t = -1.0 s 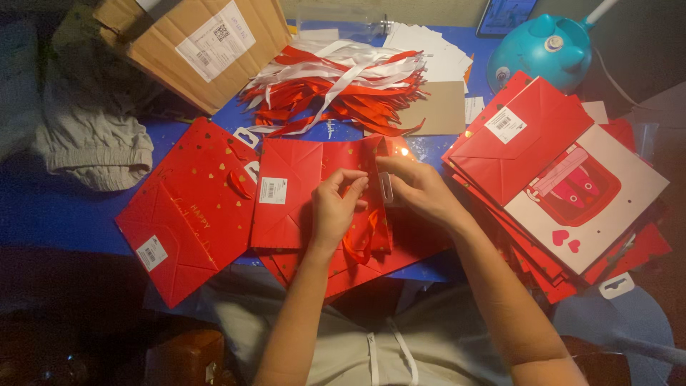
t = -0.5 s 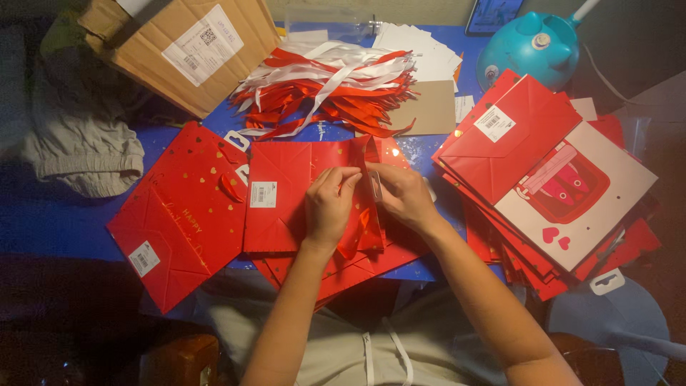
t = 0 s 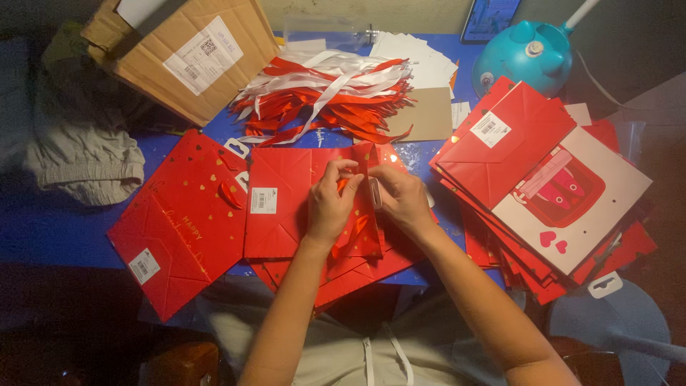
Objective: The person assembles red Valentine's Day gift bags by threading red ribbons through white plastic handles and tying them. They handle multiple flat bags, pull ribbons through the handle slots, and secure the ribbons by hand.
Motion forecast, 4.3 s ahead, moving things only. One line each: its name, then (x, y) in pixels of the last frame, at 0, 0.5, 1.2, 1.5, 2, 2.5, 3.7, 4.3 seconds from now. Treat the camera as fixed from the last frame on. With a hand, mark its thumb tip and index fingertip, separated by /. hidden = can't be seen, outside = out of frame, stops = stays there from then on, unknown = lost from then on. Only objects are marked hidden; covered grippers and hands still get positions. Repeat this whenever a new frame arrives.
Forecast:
red satin ribbon: (353, 219) (348, 217) (348, 204) (346, 207) (347, 207) (352, 210) (357, 197) (360, 198)
left hand: (370, 160)/(358, 146) (353, 154)/(354, 146) (352, 155)/(357, 150) (350, 155)/(355, 150) (351, 157)/(354, 148) (365, 167)/(366, 163) stops
right hand: (358, 170)/(359, 159) (364, 168)/(362, 146) (368, 154)/(371, 149) (357, 174)/(359, 157) (366, 168)/(361, 152) (359, 178)/(359, 167) (366, 158)/(372, 137) (373, 151)/(370, 152)

